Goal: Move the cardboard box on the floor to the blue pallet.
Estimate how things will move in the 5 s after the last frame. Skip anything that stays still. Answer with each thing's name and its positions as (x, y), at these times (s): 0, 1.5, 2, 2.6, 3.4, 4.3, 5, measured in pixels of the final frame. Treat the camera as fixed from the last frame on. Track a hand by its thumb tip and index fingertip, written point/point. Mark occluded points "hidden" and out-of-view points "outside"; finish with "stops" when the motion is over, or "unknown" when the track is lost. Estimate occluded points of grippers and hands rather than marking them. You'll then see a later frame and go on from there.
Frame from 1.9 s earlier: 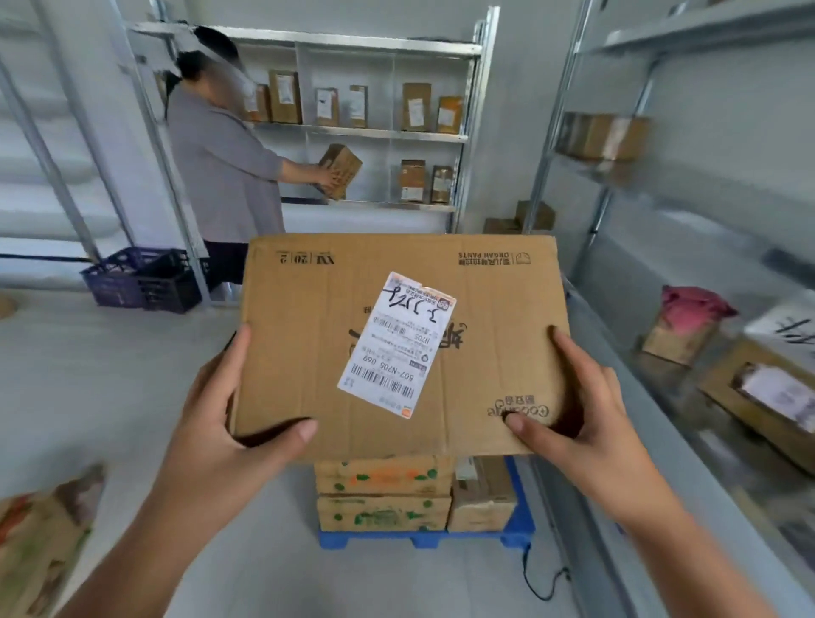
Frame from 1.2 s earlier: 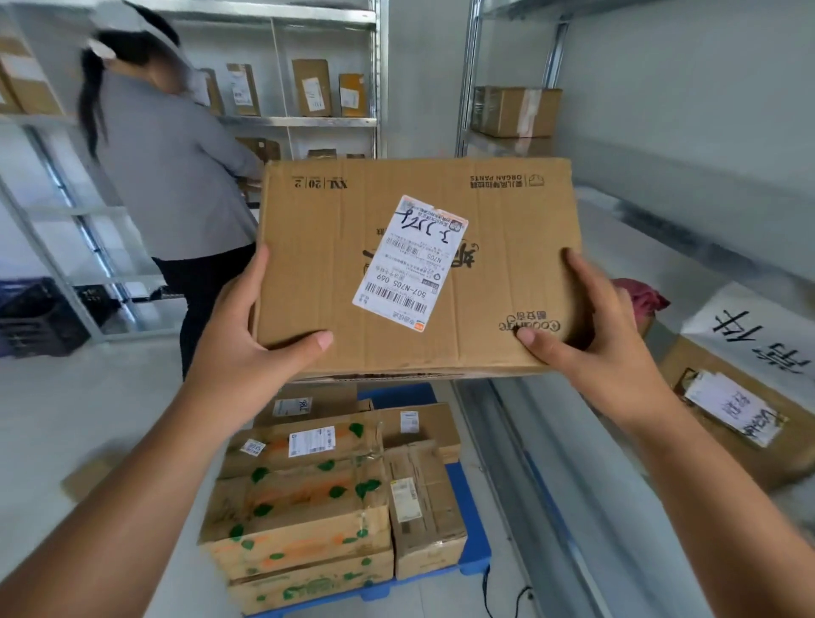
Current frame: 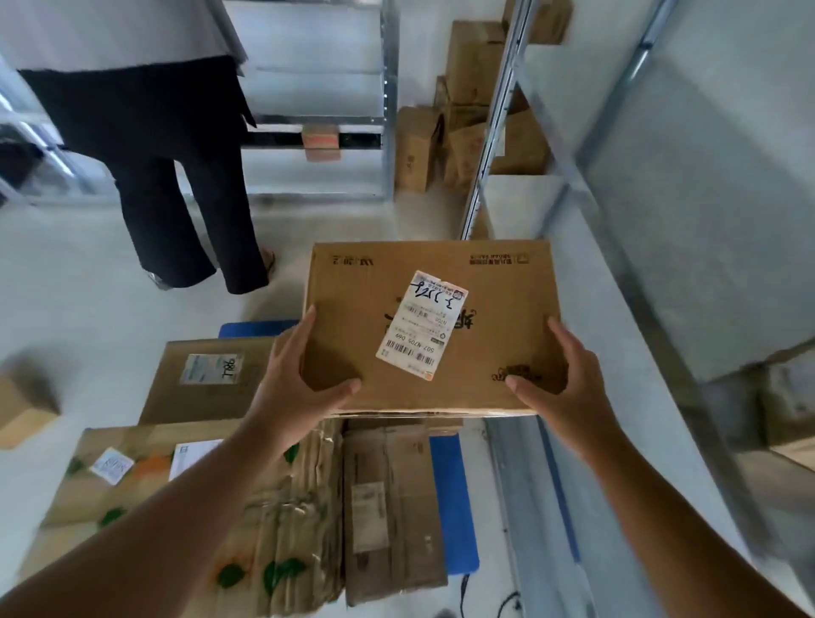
printed cardboard box with slanted label: (430, 327) (408, 369) (409, 372) (409, 372) (409, 372) hidden hidden
left hand: (357, 387)/(309, 308) (368, 404)/(354, 350) (325, 328)/(317, 299) unknown
right hand: (505, 379)/(550, 318) (444, 393)/(470, 363) (412, 364)/(430, 327) outside unknown

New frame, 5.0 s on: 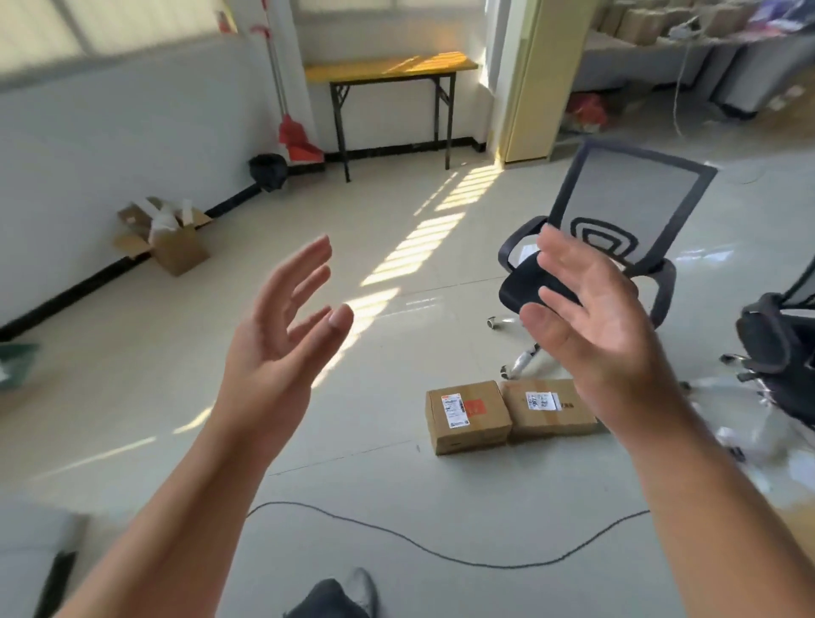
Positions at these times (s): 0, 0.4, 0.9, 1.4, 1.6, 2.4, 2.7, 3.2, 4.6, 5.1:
left hand: (350, 311)/(335, 240) (151, 278)/(124, 215) (27, 331)/outside (370, 231)/(371, 200) (468, 214)/(471, 188) (552, 189)/(569, 174) (567, 186)/(589, 171) (754, 267)/(787, 244) outside outside
right hand: (529, 311)/(539, 234) (265, 256)/(264, 177) (82, 286)/(90, 228) (486, 225)/(504, 187) (583, 234)/(610, 202) (637, 225)/(680, 211) (665, 204)/(717, 189) outside outside outside

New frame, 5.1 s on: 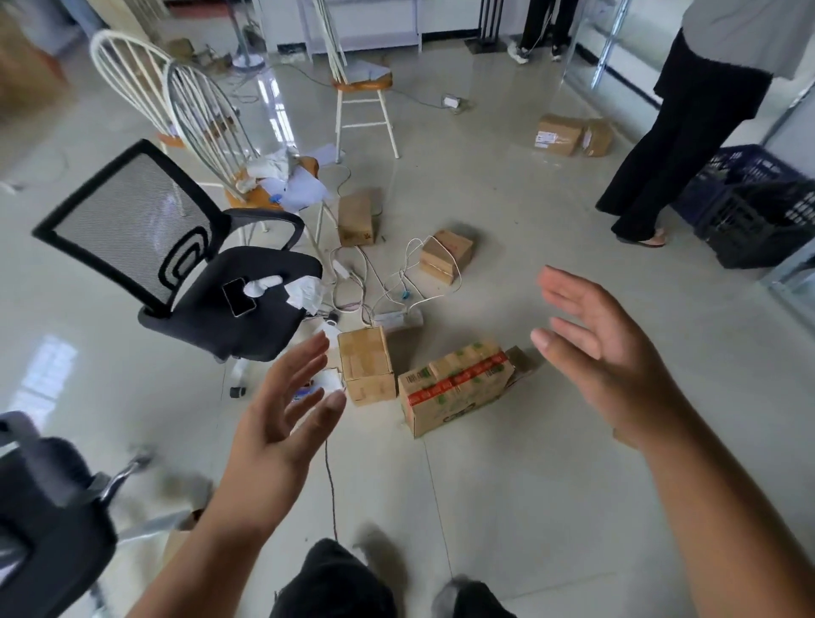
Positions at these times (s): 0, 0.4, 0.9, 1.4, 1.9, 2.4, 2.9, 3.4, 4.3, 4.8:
taped cardboard box marked 7786: (367, 364) (367, 364) (367, 364) (367, 364) (369, 352) (411, 247) (585, 137) outside hidden hidden
left hand: (341, 398)/(329, 337) (321, 289)/(314, 261) (332, 260)/(322, 243) (345, 328)/(333, 316) (363, 350)/(345, 331) (377, 225)/(384, 225) (483, 171)/(505, 130) outside unknown
right hand: (530, 333)/(539, 273) (469, 267)/(470, 219) (415, 230)/(415, 211) (377, 325)/(383, 307) (379, 348)/(388, 336) (419, 256)/(434, 238) (572, 186)/(569, 127) outside unknown

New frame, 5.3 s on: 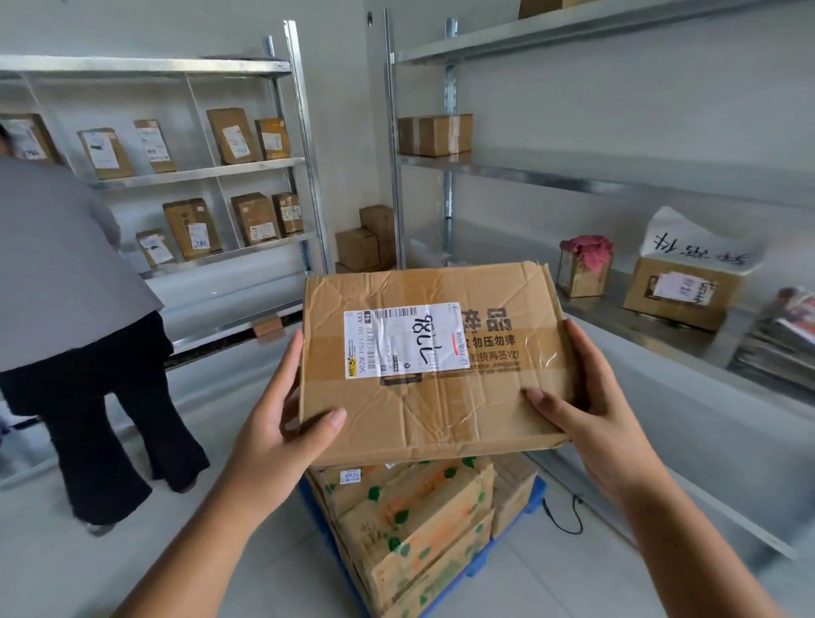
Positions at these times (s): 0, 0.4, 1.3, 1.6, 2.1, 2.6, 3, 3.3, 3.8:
taped cardboard box marked 7786: (436, 363) (481, 366) (596, 398) (588, 390) (558, 349) (550, 330) (564, 334) (545, 348) (505, 396)
left hand: (348, 411)/(300, 332) (404, 402)/(377, 336) (557, 432)/(512, 380) (548, 418)/(504, 373) (542, 379)/(498, 348) (543, 351)/(502, 325) (550, 356)/(506, 338) (529, 370)/(494, 345) (484, 396)/(467, 371)
right hand: (533, 395)/(565, 322) (566, 398)/(591, 332) (666, 417)/(659, 365) (657, 410)/(648, 358) (600, 346)/(595, 321) (589, 336)/(571, 307) (606, 338)/(587, 310) (582, 359)/(568, 323) (536, 414)/(542, 402)

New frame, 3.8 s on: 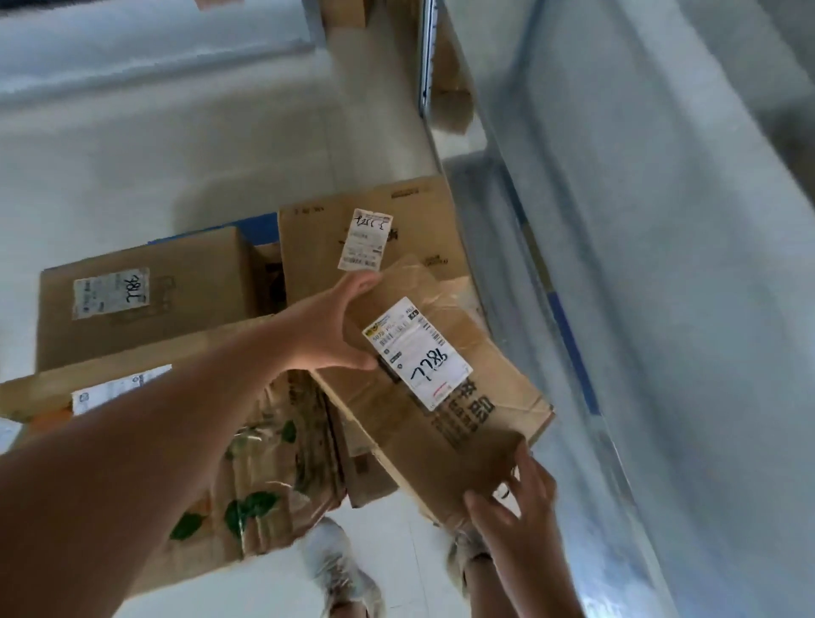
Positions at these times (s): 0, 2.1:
taped cardboard box marked 7786: (430, 389) (370, 383)
left hand: (372, 370)/(379, 273) (293, 259)/(280, 236)
right hand: (459, 499)/(516, 438) (439, 356)/(453, 362)

